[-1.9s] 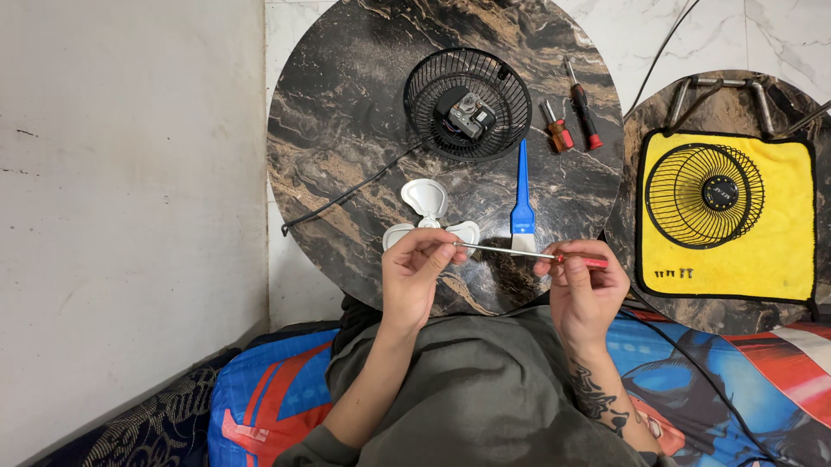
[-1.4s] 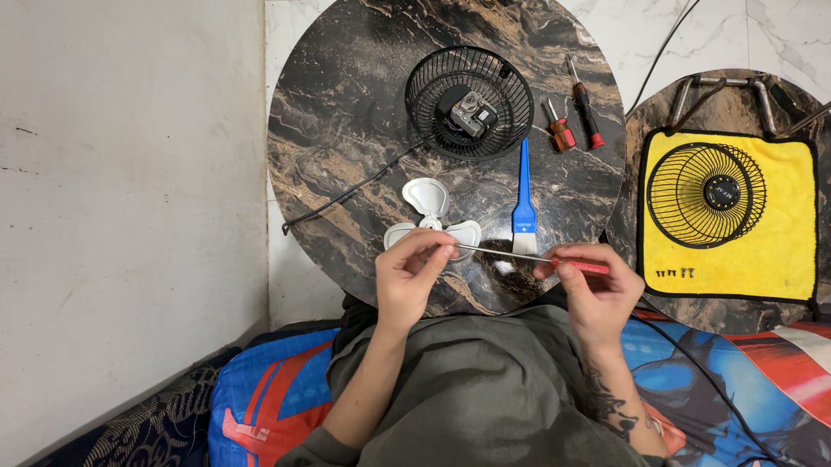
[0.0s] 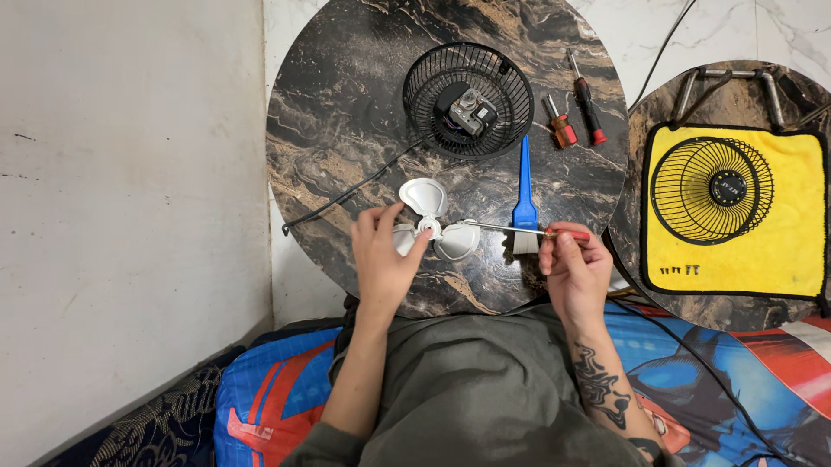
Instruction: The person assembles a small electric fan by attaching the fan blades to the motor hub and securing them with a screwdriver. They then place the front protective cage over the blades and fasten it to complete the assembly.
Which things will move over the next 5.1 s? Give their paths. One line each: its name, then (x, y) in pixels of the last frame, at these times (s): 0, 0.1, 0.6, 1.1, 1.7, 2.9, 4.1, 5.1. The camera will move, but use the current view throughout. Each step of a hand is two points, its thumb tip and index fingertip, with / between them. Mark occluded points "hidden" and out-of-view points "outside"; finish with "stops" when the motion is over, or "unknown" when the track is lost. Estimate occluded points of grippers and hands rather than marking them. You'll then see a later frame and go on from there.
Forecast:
thin red-handled screwdriver: (532, 231) (533, 230) (538, 243) (526, 243) (525, 243) (524, 242) (520, 240) (518, 252)
left hand: (427, 233)/(399, 205) (435, 231)/(406, 210) (432, 236)/(424, 220) (436, 239)/(422, 226) (441, 242)/(430, 230) (441, 242)/(431, 230) (440, 242)/(429, 229) (437, 249)/(424, 234)
right hand: (566, 235)/(554, 227) (565, 234)/(554, 226) (578, 248)/(567, 236) (561, 248)/(553, 238) (558, 248)/(550, 238) (558, 247)/(551, 237) (548, 243)/(546, 232) (541, 263)/(541, 244)

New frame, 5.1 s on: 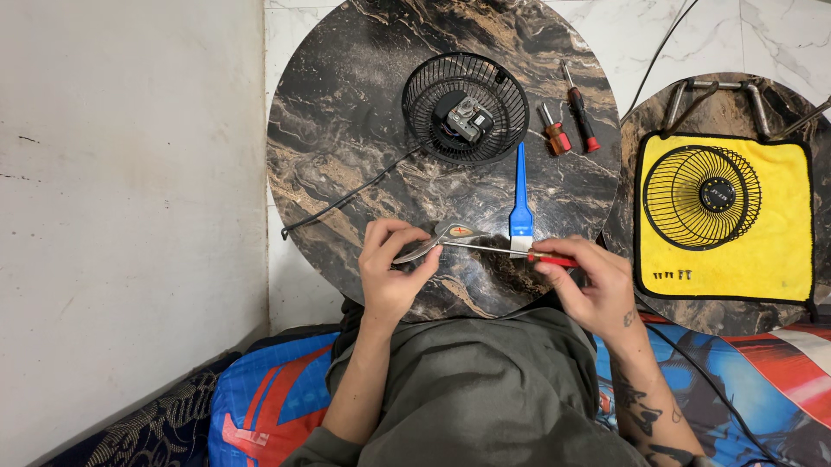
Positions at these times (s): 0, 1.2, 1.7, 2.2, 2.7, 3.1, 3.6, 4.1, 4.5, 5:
thin red-handled screwdriver: (517, 253) (517, 237) (517, 238) (515, 240) (518, 241) (517, 243) (522, 235) (454, 261) stops
silver three-blade fan propeller: (438, 240) (440, 241) (439, 241) (439, 242) (442, 245) (442, 244) (395, 213) (458, 130) (487, 157) (469, 91)
left hand: (437, 250)/(424, 235) (435, 253)/(426, 234) (436, 252)/(426, 235) (434, 254)/(425, 235) (440, 253)/(431, 237) (440, 255)/(431, 236) (404, 222)/(387, 213) (457, 146)/(447, 126) (479, 175)/(486, 158) (412, 82)/(423, 61)
right hand: (539, 265)/(540, 245) (546, 242)/(546, 225) (540, 246)/(544, 228) (538, 242)/(543, 234) (537, 249)/(544, 231) (537, 242)/(549, 241) (545, 237)/(545, 236) (473, 261)/(481, 243) (532, 138)/(521, 128) (509, 84)/(507, 78)

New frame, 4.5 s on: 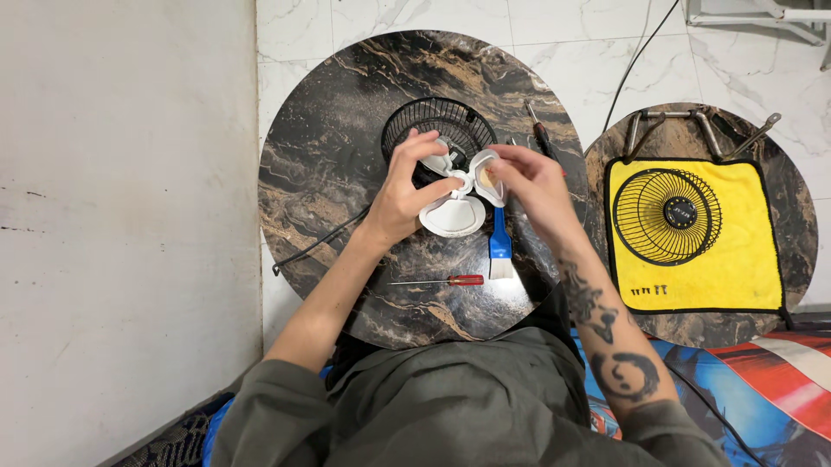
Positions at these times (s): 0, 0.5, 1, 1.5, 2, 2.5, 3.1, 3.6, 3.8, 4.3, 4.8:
silver three-blade fan propeller: (460, 182) (442, 126) (440, 128) (439, 127) (439, 127) (439, 129) (440, 132) (436, 137) (435, 138) (435, 135) (434, 151)
left hand: (453, 197)/(457, 182) (389, 121)/(397, 102) (440, 153)/(423, 123) (433, 149)/(423, 132) (437, 154)/(426, 138) (438, 156)/(424, 142) (430, 132)/(414, 125) (415, 130)/(408, 101) (374, 133)/(373, 114) (370, 139)/(367, 124) (373, 146)/(386, 129)
right hand: (499, 163)/(488, 155) (477, 118)/(475, 114) (474, 122)/(474, 116) (472, 123)/(474, 110) (471, 126)/(471, 110) (468, 125)/(471, 108) (466, 130)/(470, 113) (468, 138)/(469, 121) (470, 144)/(469, 131) (500, 131)/(495, 136) (498, 146)/(490, 136)

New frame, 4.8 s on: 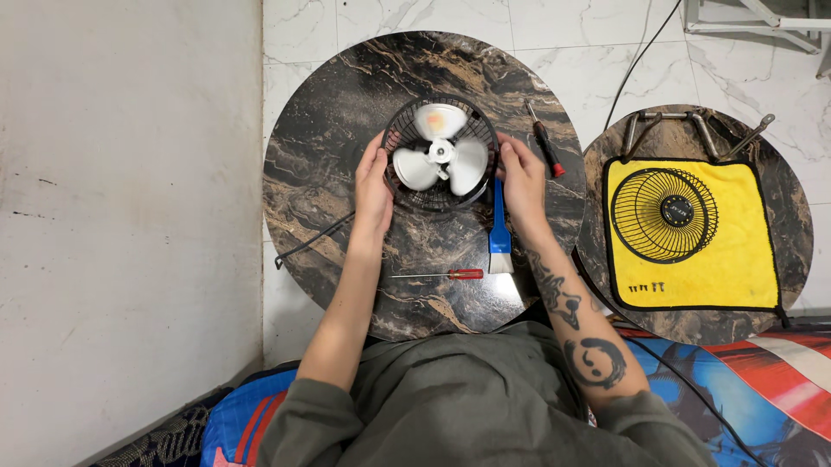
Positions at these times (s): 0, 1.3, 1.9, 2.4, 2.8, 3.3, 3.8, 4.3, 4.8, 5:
silver three-blade fan propeller: (440, 152) (439, 162) (445, 166) (444, 164) (442, 157) (431, 169) (432, 170) (436, 169) (441, 172) (446, 173)
black rear fan cage with motor: (440, 153) (441, 159) (443, 162) (441, 160) (438, 159) (430, 177) (432, 178) (432, 178) (440, 179) (446, 180)
black screwdriver with red cap: (545, 141) (545, 141) (545, 141) (545, 141) (545, 141) (540, 142) (543, 140) (544, 141) (564, 185) (527, 243)
left hand: (379, 146)/(393, 129) (378, 156)/(394, 136) (379, 156)/(396, 136) (378, 158)/(393, 138) (379, 161)/(385, 139) (376, 180)/(375, 153) (416, 183)/(405, 152) (428, 183)/(431, 171) (447, 245)/(436, 172) (438, 246)/(442, 170)
right hand: (504, 148)/(495, 137) (443, 172)/(448, 157) (496, 139)/(454, 111) (519, 132)/(516, 138) (545, 149)/(533, 139) (535, 168)/(543, 152) (549, 155)/(555, 143) (550, 154)/(555, 144) (555, 189)/(556, 180) (517, 240)/(520, 229)

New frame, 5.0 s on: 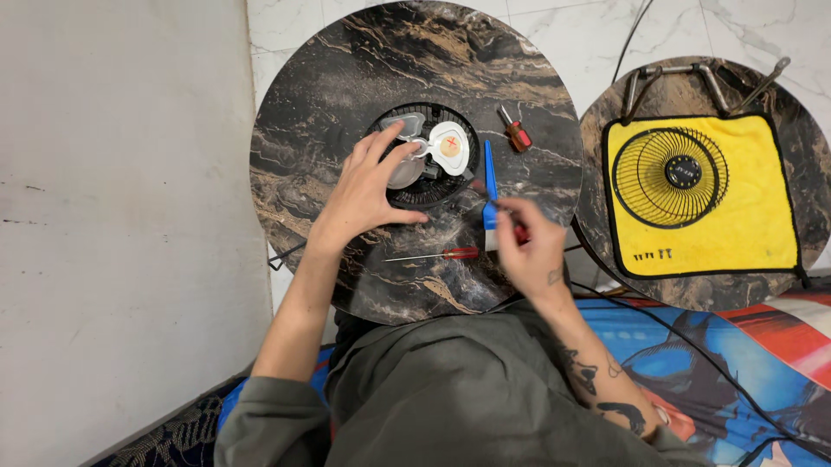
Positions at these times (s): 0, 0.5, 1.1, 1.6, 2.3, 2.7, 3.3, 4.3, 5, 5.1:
black screwdriver with red cap: (503, 211) (469, 201) (481, 202) (486, 206) (485, 207) (483, 207) (482, 205) (474, 203) (468, 201) (463, 201)
right hand: (502, 210)/(504, 199) (461, 208)/(464, 192) (460, 208)/(465, 193) (463, 210)/(467, 193) (459, 216)/(463, 195) (460, 216)/(463, 193) (461, 210)/(465, 192) (457, 212)/(461, 194) (460, 201)/(471, 192) (460, 202)/(473, 195)

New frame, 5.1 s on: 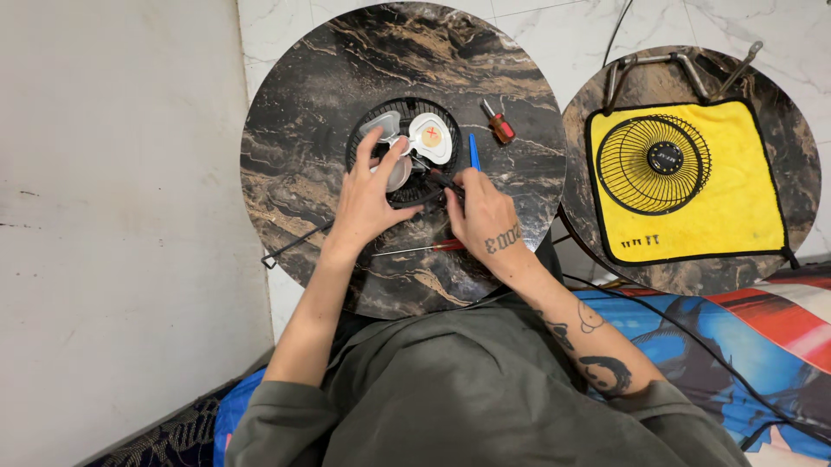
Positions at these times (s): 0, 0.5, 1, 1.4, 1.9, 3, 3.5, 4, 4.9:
silver three-blade fan propeller: (404, 144) (402, 141) (403, 141) (401, 142) (402, 143) (401, 143) (403, 145) (388, 128) (381, 124)
black rear fan cage with motor: (405, 153) (403, 149) (404, 149) (401, 151) (402, 150) (402, 150) (402, 151) (388, 136) (391, 136)
black screwdriver with red cap: (443, 180) (442, 183) (445, 188) (442, 187) (442, 186) (446, 186) (452, 188) (488, 203) (422, 182)
left hand: (417, 210)/(405, 138) (417, 213)/(400, 137) (419, 214)/(399, 137) (419, 214)/(404, 140) (419, 215)/(408, 144) (424, 217)/(408, 147) (426, 215)/(409, 146) (414, 201)/(391, 128) (387, 189)/(367, 114)
right hand: (448, 191)/(460, 183) (443, 193)/(451, 188) (440, 194)/(457, 185) (441, 193)/(454, 192) (448, 196)/(453, 187) (446, 192)/(457, 199) (458, 190)/(468, 196) (491, 211)/(501, 208) (417, 196)/(418, 191)

